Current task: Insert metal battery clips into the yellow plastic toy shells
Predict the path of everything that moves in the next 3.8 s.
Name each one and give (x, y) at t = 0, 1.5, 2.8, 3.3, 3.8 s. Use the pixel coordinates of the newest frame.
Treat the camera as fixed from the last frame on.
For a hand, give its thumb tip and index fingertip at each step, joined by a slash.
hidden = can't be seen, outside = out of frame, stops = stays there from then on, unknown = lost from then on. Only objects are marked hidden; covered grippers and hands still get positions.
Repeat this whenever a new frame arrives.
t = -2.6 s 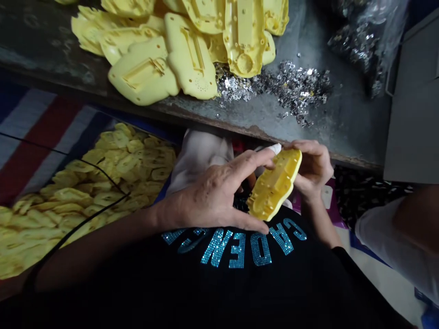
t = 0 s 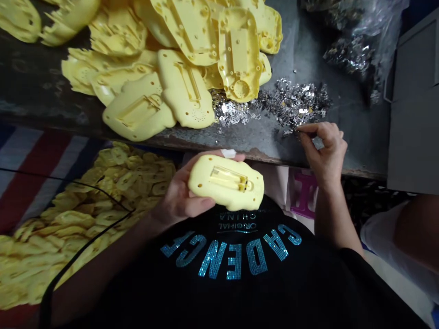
yellow plastic toy shell: (226, 182) (229, 173) hidden hidden hidden
left hand: (223, 206)/(228, 158) (227, 198)/(224, 150) unknown
right hand: (298, 133)/(294, 134) (279, 131)/(279, 131) (257, 197)/(258, 190) (270, 188)/(264, 182) (270, 185)/(273, 170)

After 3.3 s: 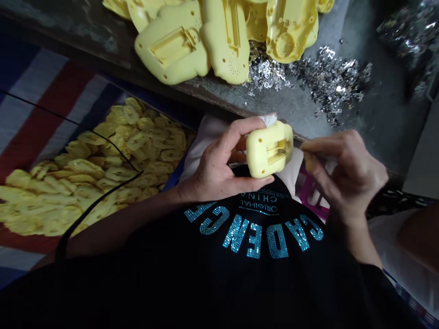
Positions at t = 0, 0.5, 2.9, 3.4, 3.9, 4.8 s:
yellow plastic toy shell: hidden hidden (276, 148) (298, 171) (288, 157) (326, 170)
right hand: (298, 157)/(297, 147) (299, 155)/(302, 141) (293, 161)/(283, 154) (297, 166)/(298, 138) (295, 155)/(309, 129) (331, 178)/(364, 141)

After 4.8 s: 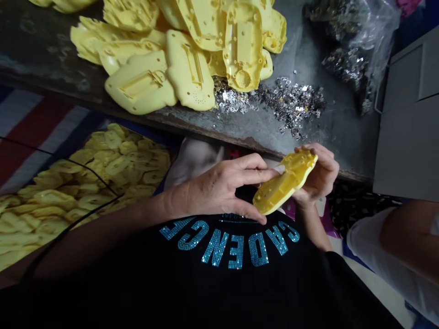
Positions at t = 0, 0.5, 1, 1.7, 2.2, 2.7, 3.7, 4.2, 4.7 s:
yellow plastic toy shell: (285, 182) (222, 166) (178, 170) (201, 163) (219, 169) (218, 168) (258, 191) (208, 165) hidden
small metal battery clip: hidden hidden (218, 128) (216, 151) (223, 163) (216, 162) hidden hidden hidden
left hand: (264, 226)/(289, 178) (216, 170)/(232, 138) (160, 164)/(185, 146) (184, 156)/(208, 134) (208, 159)/(227, 137) (207, 160)/(225, 138) (253, 240)/(264, 171) (195, 203)/(196, 173) (135, 172)/(131, 157)
right hand: (291, 189)/(311, 154) (239, 167)/(240, 141) (222, 130)/(218, 130) (209, 153)/(223, 153) (217, 175)/(235, 149) (202, 171)/(231, 146) (262, 178)/(273, 150) (231, 162)/(233, 130) (197, 105)/(210, 64)

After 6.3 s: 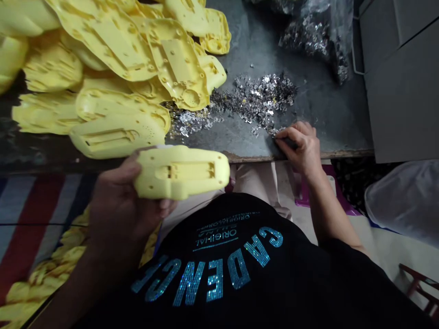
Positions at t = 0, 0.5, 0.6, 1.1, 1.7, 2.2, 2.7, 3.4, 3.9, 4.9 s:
yellow plastic toy shell: (181, 172) (221, 183) (221, 184) (219, 185) (215, 190) (215, 191) (216, 191) (218, 190) (226, 186) (260, 218)
small metal battery clip: (273, 133) (273, 133) (274, 144) (249, 174) (241, 171) (246, 170) (246, 169) (246, 170) (249, 173) hidden
left hand: (148, 163)/(167, 152) (204, 169)/(209, 164) (207, 170)/(212, 164) (201, 176)/(210, 154) (201, 197)/(197, 163) (210, 211)/(195, 167) (212, 210)/(197, 167) (209, 208)/(199, 166) (213, 212)/(202, 169) (251, 277)/(263, 192)
right hand: (277, 138)/(274, 139) (279, 148)/(278, 146) (279, 147)/(277, 148) (253, 179)/(248, 179) (249, 177)/(237, 180) (254, 173)/(244, 179) (254, 173)/(243, 179) (256, 173)/(238, 174) (246, 180)/(243, 159) (264, 197)/(264, 178)

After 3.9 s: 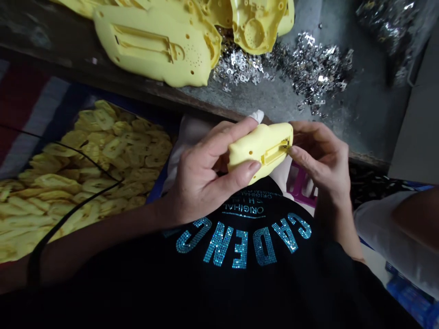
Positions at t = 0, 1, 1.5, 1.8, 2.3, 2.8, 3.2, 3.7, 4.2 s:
yellow plastic toy shell: (261, 152) (291, 193) (256, 139) (259, 150) (227, 137) (231, 144) (241, 148) (250, 155) (252, 162)
small metal battery clip: hidden hidden hidden hidden hidden hidden (293, 119) (287, 154) (274, 160)
left hand: (259, 171)/(265, 121) (272, 242)/(308, 168) (260, 149)/(253, 128) (261, 147)/(257, 116) (231, 128)/(230, 107) (231, 125)/(226, 118) (243, 130)/(242, 121) (246, 140)/(254, 130) (249, 149)/(258, 136)
right hand: (287, 151)/(289, 129) (305, 174)/(316, 154) (278, 169)/(290, 136) (266, 157)/(264, 145) (304, 120)/(301, 119) (300, 119)/(300, 121) (297, 121)/(294, 122) (287, 154)/(288, 155) (276, 164)/(277, 168)

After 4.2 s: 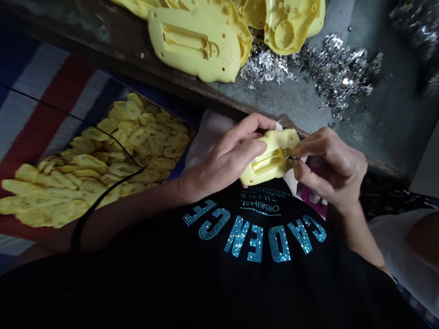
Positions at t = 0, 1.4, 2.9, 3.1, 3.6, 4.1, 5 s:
yellow plastic toy shell: (270, 157) (276, 148) (271, 131) (274, 129) (284, 142) (284, 147) (281, 152)
small metal battery clip: (292, 157) (286, 152) (278, 128) (282, 125) (292, 149) (292, 149) hidden
left hand: (268, 144)/(278, 132) (281, 149)/(280, 125) (270, 129)/(267, 107) (269, 127)/(266, 104) (283, 158)/(289, 122) (282, 154)/(286, 124) (279, 163)/(291, 133)
right hand: (293, 161)/(294, 164) (290, 152)/(300, 134) (300, 142)/(307, 130) (297, 142)/(302, 135) (293, 152)/(306, 122) (300, 158)/(312, 145) (281, 161)/(294, 166)

